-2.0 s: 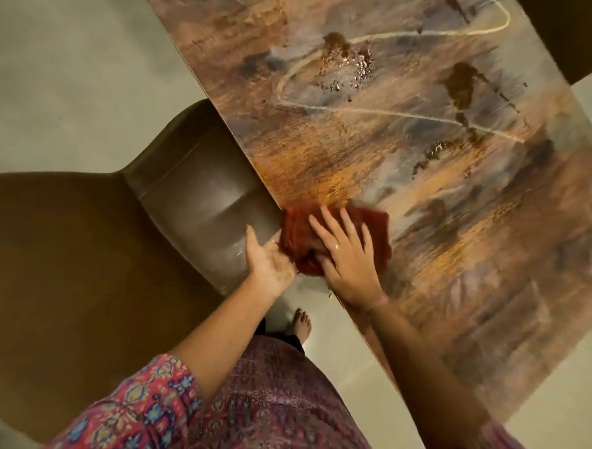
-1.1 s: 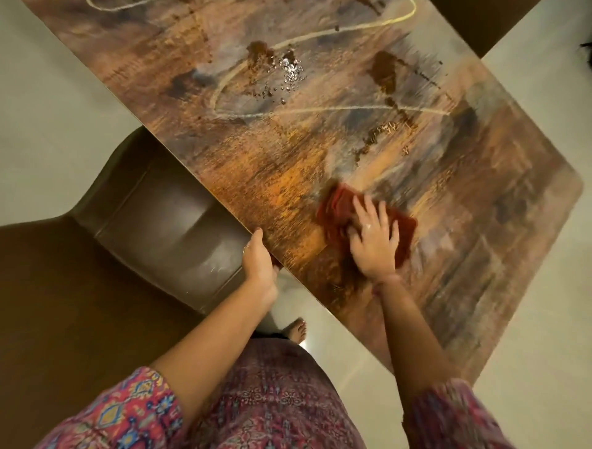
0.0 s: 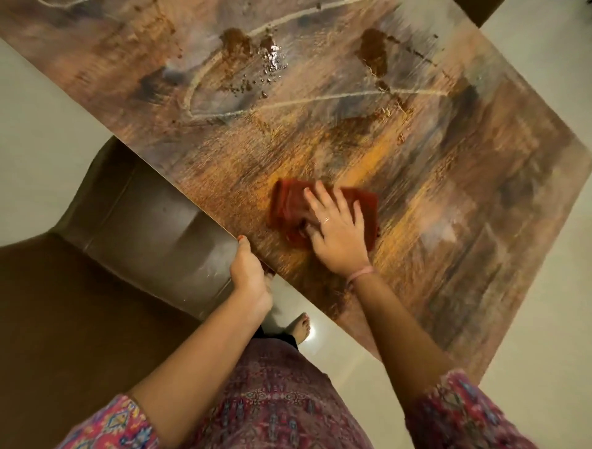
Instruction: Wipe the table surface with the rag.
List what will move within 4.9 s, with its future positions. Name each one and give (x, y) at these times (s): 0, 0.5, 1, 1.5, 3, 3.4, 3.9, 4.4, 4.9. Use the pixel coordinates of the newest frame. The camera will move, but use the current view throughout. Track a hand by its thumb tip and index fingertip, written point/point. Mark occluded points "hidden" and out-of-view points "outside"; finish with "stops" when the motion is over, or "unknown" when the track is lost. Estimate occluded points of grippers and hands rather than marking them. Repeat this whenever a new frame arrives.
folded dark red rag: (325, 215) (329, 217) (361, 257) (406, 237) (342, 122) (479, 94) (357, 81) (499, 135) (422, 81)
left hand: (246, 236)/(259, 239) (246, 236)/(262, 239) (310, 230)/(265, 193) (354, 215)/(350, 192) (356, 201)/(350, 184) (359, 199)/(355, 182) (360, 198)/(356, 183) (384, 143)/(378, 125) (386, 129)/(375, 112)
right hand: (308, 225)/(308, 189) (314, 227)/(312, 192) (338, 266)/(344, 230) (383, 238)/(394, 209) (326, 134)/(326, 96) (466, 87)/(485, 80) (349, 87)/(346, 56) (484, 126)/(505, 115) (406, 85)/(414, 57)

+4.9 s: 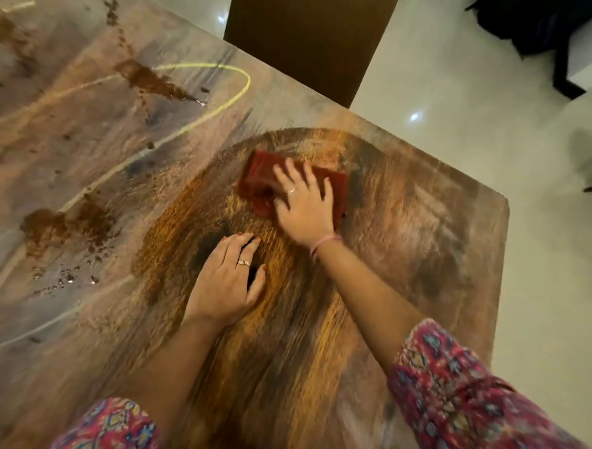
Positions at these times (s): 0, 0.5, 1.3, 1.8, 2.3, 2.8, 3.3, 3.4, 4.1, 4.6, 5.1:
folded dark red rag: (294, 190) (381, 149) (386, 139) (308, 131) (300, 89) (307, 176) (256, 166) (269, 145) (286, 97) (315, 182) (262, 99)
right hand: (277, 200)/(278, 167) (360, 139)/(379, 126) (367, 137)/(378, 121) (280, 133)/(295, 107) (279, 92)/(286, 71) (289, 181)/(289, 153) (234, 190)/(233, 157) (253, 158)/(249, 130) (272, 107)/(268, 80) (280, 190)/(299, 162) (239, 108)/(237, 82)

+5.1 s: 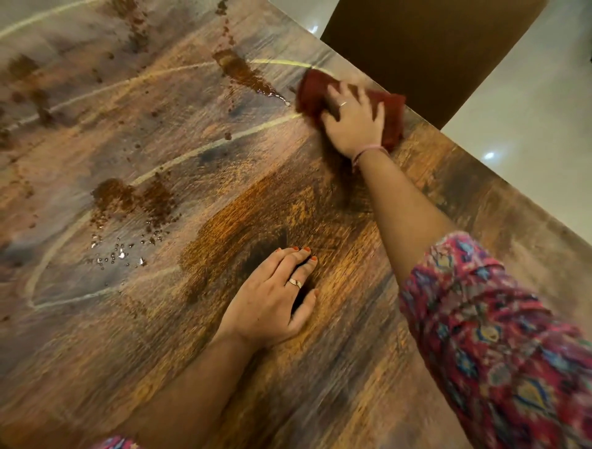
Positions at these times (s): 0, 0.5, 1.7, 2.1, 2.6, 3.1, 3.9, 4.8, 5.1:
folded dark red rag: (351, 108) (382, 95) (283, 134) (314, 102) (320, 76) (328, 151) (256, 133) (306, 120) (257, 162)
left hand: (314, 291)/(310, 261) (315, 292)/(311, 260) (316, 294)/(312, 260) (316, 296)/(310, 262) (317, 296)/(312, 263) (317, 297)/(311, 263) (317, 298)/(310, 264) (317, 297)/(310, 261) (300, 323)/(297, 294)
right hand: (325, 113)/(329, 86) (363, 95)/(370, 73) (273, 156)/(254, 130) (289, 112)/(289, 84) (300, 78)/(297, 56) (292, 159)/(308, 134) (242, 158)/(221, 129) (283, 128)/(277, 100) (237, 178)/(220, 146)

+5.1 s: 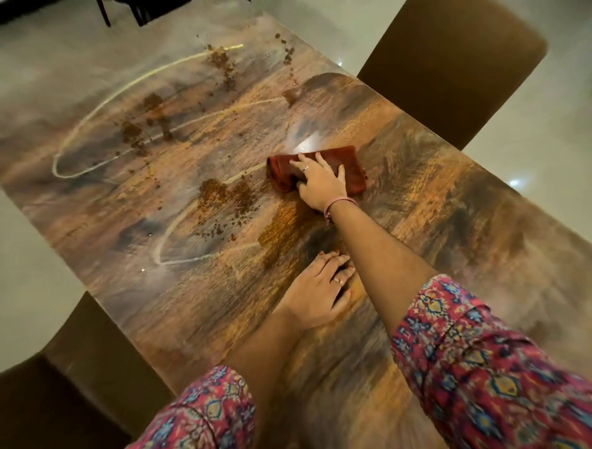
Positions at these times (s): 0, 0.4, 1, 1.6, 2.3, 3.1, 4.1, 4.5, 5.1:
folded dark red rag: (315, 170) (284, 281) (276, 215) (180, 284) (143, 303) (231, 412) (101, 303) (119, 280) (157, 258)
left hand: (349, 290)/(346, 270) (287, 358)/(286, 350) (216, 363)/(222, 366) (106, 372)/(107, 369) (136, 373)/(153, 369) outside outside outside outside
right hand: (299, 182)/(288, 159) (277, 310)/(249, 282) (244, 229)/(250, 199) (158, 308)/(148, 276) (124, 329)/(106, 297) (202, 424)/(200, 384) (78, 298)/(97, 269) (92, 255)/(126, 240) (143, 245)/(171, 231)

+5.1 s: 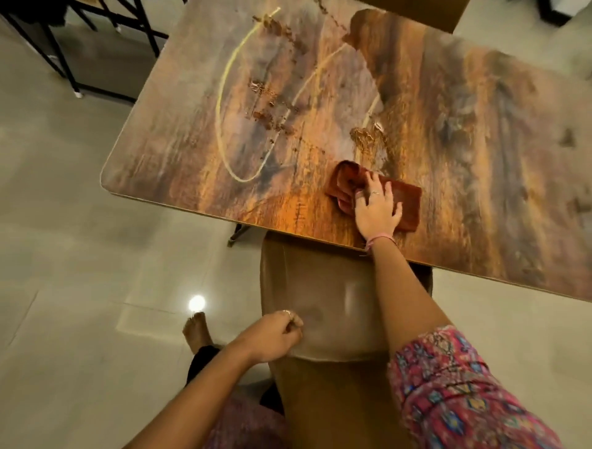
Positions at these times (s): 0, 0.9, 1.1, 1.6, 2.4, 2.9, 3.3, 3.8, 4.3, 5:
folded dark red rag: (375, 196) (301, 170) (249, 185) (397, 162) (372, 139) (383, 112) (288, 136) (332, 83) (240, 148) (241, 182)
left hand: (302, 327)/(305, 325) (226, 221)/(243, 223) (207, 214)/(241, 222) (208, 213)/(240, 233) (209, 216)/(239, 241) (208, 219)/(241, 242) (208, 218)/(236, 242) (208, 218)/(243, 239) (207, 214)/(240, 236) (217, 215)/(243, 220)
right hand: (359, 193)/(368, 174) (274, 171)/(291, 146) (232, 203)/(226, 169) (373, 150)/(393, 138) (349, 138)/(367, 122) (363, 107)/(378, 95) (266, 153)/(269, 125) (312, 83)/(322, 67) (228, 169)/(216, 137) (228, 206)/(218, 171)

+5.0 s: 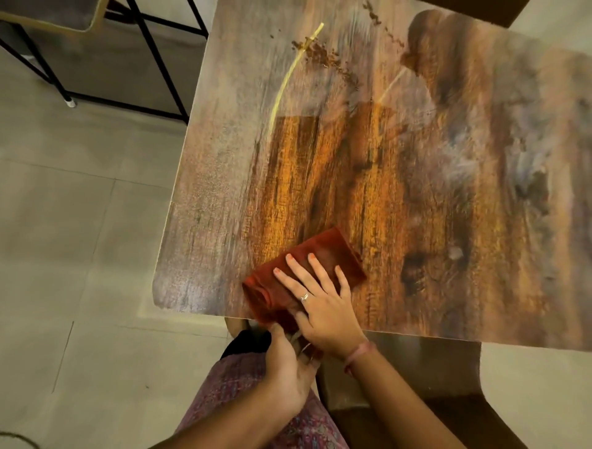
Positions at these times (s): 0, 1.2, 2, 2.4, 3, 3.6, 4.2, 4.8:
folded dark red rag: (303, 279) (437, 83) (374, 80) (352, 64) (382, 78) (382, 61) (382, 21) outside
left hand: (281, 318)/(307, 316) (353, 237)/(361, 218) (352, 240)/(361, 220) (355, 240)/(363, 221) (348, 129)/(348, 114) stops
right hand: (291, 306)/(278, 269) (410, 83)/(423, 63) (351, 85)/(358, 56) (335, 70)/(334, 41) (362, 84)/(369, 56) (365, 71)/(367, 42) (369, 28)/(367, 3) outside

